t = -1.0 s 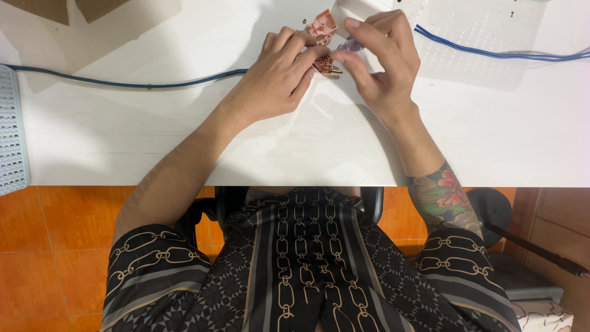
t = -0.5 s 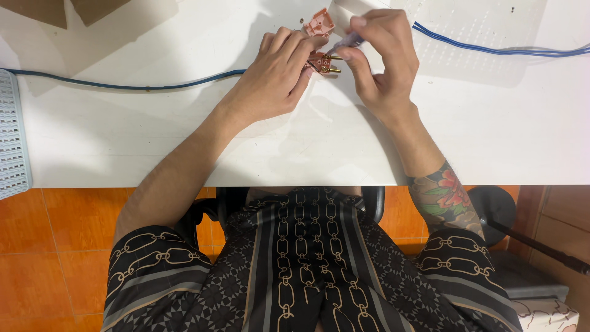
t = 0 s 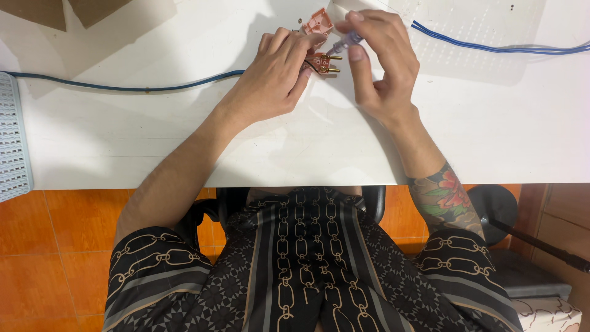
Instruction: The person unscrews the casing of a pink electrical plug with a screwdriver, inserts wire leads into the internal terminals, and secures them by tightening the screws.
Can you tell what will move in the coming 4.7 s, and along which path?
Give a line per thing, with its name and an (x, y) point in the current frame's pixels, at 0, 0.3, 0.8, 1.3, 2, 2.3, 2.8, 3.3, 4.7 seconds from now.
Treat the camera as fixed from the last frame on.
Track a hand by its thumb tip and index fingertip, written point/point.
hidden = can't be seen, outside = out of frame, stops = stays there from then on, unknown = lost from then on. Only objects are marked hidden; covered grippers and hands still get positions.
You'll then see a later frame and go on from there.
small screwdriver with clear purple handle: (344, 43) (345, 43) (348, 44) (357, 42) (352, 42) (357, 46) (353, 51) (357, 36) (357, 47)
left hand: (308, 68)/(321, 41) (308, 69)/(321, 43) (308, 68)/(321, 41) (306, 69)/(321, 44) (308, 71)/(316, 45) (309, 73)/(315, 46) (307, 73)/(311, 53) (307, 69)/(310, 51) (311, 70)/(310, 67)
right hand: (354, 46)/(351, 22) (354, 45)/(353, 25) (348, 49)/(347, 28) (349, 45)/(353, 22) (353, 48)/(349, 14) (356, 48)/(349, 16) (343, 48)/(346, 19) (337, 42)/(344, 16) (360, 61)/(365, 55)

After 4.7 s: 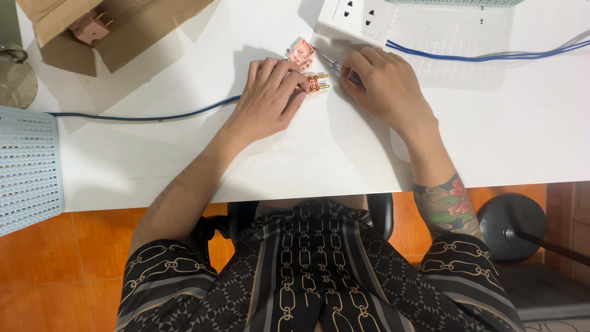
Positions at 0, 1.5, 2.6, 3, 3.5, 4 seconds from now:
right hand: (347, 79)/(350, 73) (314, 92)/(317, 88) (321, 95)/(322, 94) (323, 79)/(318, 74) (316, 86)/(310, 84) (311, 85)/(310, 82)

